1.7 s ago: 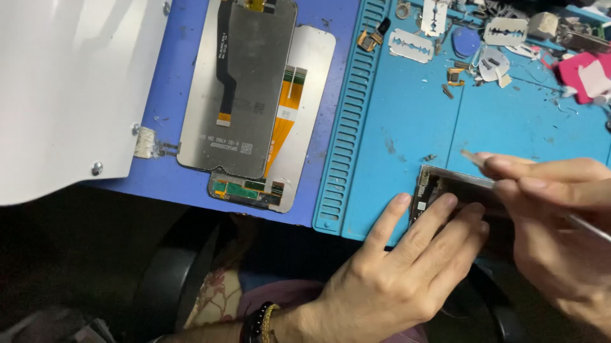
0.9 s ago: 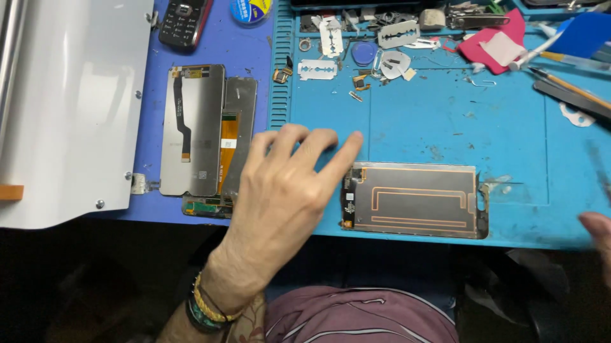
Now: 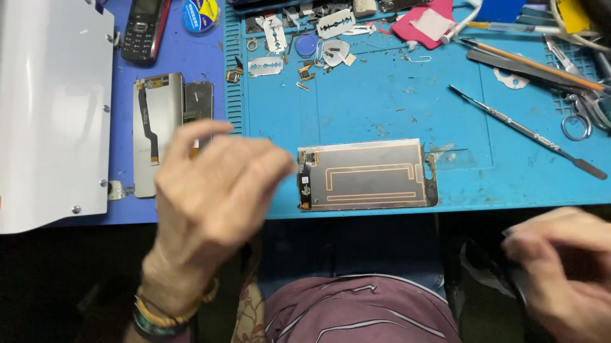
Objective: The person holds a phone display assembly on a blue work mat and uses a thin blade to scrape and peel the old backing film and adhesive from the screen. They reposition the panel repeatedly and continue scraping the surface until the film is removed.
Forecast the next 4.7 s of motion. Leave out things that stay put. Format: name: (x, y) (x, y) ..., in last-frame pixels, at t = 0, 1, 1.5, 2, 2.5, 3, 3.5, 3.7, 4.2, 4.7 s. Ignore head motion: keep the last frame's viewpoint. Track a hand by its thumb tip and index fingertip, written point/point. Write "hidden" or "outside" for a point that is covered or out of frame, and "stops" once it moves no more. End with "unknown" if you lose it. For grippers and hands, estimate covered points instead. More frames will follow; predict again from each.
phone display panel with copper traces: (367, 175) (367, 175) (367, 188) (404, 230) (369, 175) (396, 157) (401, 168) (396, 167) (390, 174) (368, 166)
thin metal scraper tool: (527, 131) (527, 131) (527, 131) (527, 131) (527, 131) (527, 131) (527, 131) (530, 129) (603, 113) (501, 93)
left hand: (284, 151)/(287, 160) (371, 275)/(358, 289) (375, 217)/(336, 165) (418, 243)/(381, 229) (378, 219)/(366, 168) (365, 229)/(383, 197) (396, 204)/(385, 142) (393, 201)/(383, 143) (386, 207)/(369, 135) (365, 198)/(375, 170)

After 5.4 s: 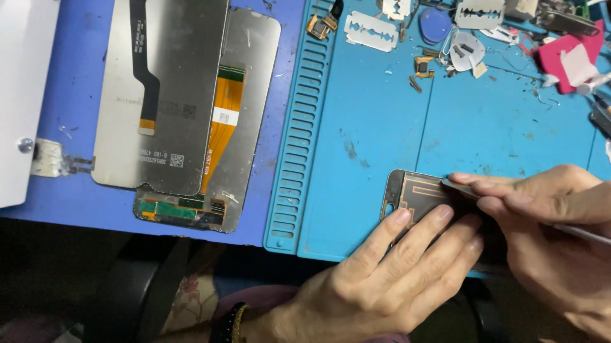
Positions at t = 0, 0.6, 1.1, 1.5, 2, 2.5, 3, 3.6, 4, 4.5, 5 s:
phone display panel with copper traces: (468, 212) (454, 206) (451, 207) (448, 210) (443, 208) (446, 209) (450, 210) (449, 210) (453, 211) stops
thin metal scraper tool: (549, 222) (534, 229) (545, 240) (536, 233) (535, 224) (535, 228) (537, 234) (537, 222) (539, 227) (543, 228) (538, 225)
left hand: (454, 279)/(482, 238) (456, 274)/(477, 233) (451, 273)/(473, 236) (447, 274)/(470, 238) (442, 276)/(465, 235) (449, 274)/(470, 236) (451, 278)/(472, 241) (452, 273)/(473, 235) (453, 279)/(477, 238) (457, 274)/(480, 243) (454, 272)/(475, 243)
right hand: (494, 185)/(491, 216) (497, 217)/(462, 202) (490, 218)/(466, 201) (481, 199)/(465, 213) (476, 182)/(466, 216) (481, 192)/(463, 208) (478, 201)/(469, 204) (479, 187)/(466, 212) (480, 198)/(458, 207) (485, 199)/(475, 211) (478, 188)/(461, 193)

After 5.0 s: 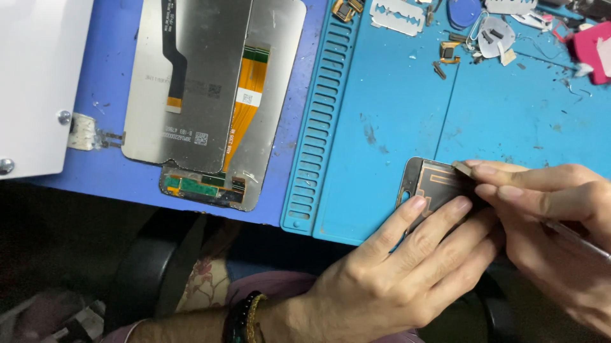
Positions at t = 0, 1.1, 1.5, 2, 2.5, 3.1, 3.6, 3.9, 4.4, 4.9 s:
phone display panel with copper traces: (476, 203) (480, 205) (479, 206) (469, 204) (470, 209) (470, 203) (463, 202) (466, 205) (462, 205) (465, 209)
thin metal scraper tool: (556, 226) (557, 233) (554, 225) (548, 221) (547, 238) (544, 229) (546, 211) (540, 229) (548, 224) (551, 231)
left hand: (471, 267)/(494, 239) (478, 267)/(500, 238) (475, 269)/(498, 238) (466, 271)/(490, 236) (469, 266)/(490, 237) (466, 263)/(489, 235) (459, 267)/(486, 230) (461, 272)/(487, 237) (468, 273)/(485, 234) (461, 267)/(485, 240)
right hand: (498, 184)/(479, 189) (499, 188)/(481, 186) (498, 187)/(480, 185) (488, 178)/(477, 205) (489, 206)/(472, 201) (485, 191)/(498, 202) (488, 177)/(463, 189) (487, 199)/(486, 206) (484, 205)/(464, 189) (490, 197)/(472, 179)

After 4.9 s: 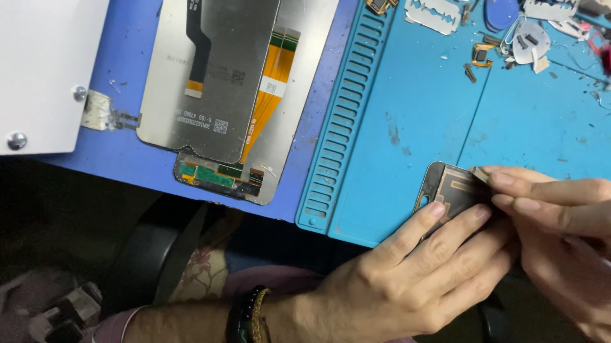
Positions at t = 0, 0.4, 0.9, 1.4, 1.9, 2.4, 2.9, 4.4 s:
thin metal scraper tool: (570, 242) (572, 229) (571, 239) (563, 242) (558, 239) (564, 236) (572, 250) (578, 224)
right hand: (507, 204)/(490, 184) (515, 182)/(495, 200) (514, 197)/(489, 204) (507, 212)/(491, 185) (503, 193)/(493, 210) (506, 197)/(483, 208) (463, 254)/(462, 211) (521, 188)/(495, 185)

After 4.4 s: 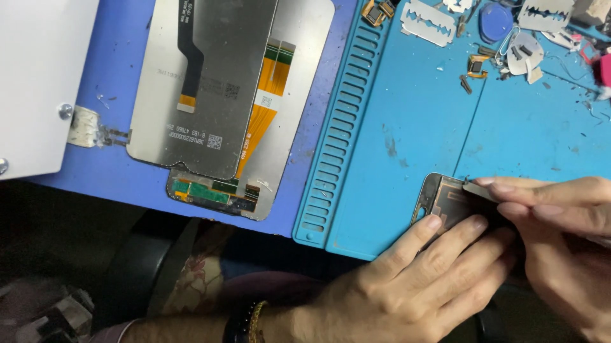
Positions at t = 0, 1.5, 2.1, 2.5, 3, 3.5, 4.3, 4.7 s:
thin metal scraper tool: (569, 233) (563, 238) (566, 257) (566, 240) (572, 249) (571, 252) (568, 245) (569, 237)
left hand: (495, 288)/(509, 256) (482, 291)/(510, 258) (490, 291)/(513, 261) (487, 287)/(509, 261) (493, 293)/(519, 262) (494, 296)/(519, 265) (493, 290)/(513, 267) (491, 291)/(515, 263)
right hand: (513, 198)/(488, 195) (506, 193)/(487, 197) (501, 227)/(487, 200) (507, 192)/(485, 216) (515, 199)/(498, 216) (514, 202)/(493, 215) (502, 202)/(484, 207) (511, 189)/(492, 217)

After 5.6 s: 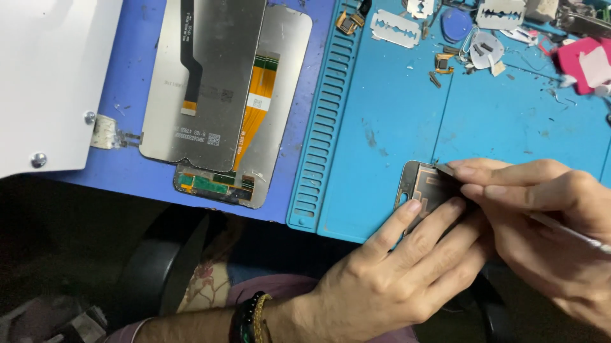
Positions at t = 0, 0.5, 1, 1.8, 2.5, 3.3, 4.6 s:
thin metal scraper tool: (540, 217) (539, 223) (541, 228) (546, 233) (548, 227) (543, 226) (539, 229)
left hand: (465, 263)/(488, 238) (465, 259)/(484, 240) (471, 262)/(486, 246) (467, 266)/(492, 240) (467, 270)/(492, 240) (468, 263)/(484, 247) (463, 268)/(481, 254)
right hand: (485, 181)/(483, 213) (480, 193)/(471, 208) (489, 184)/(481, 207) (487, 189)/(461, 184) (489, 187)/(471, 191) (487, 183)/(466, 203) (479, 195)/(503, 219)

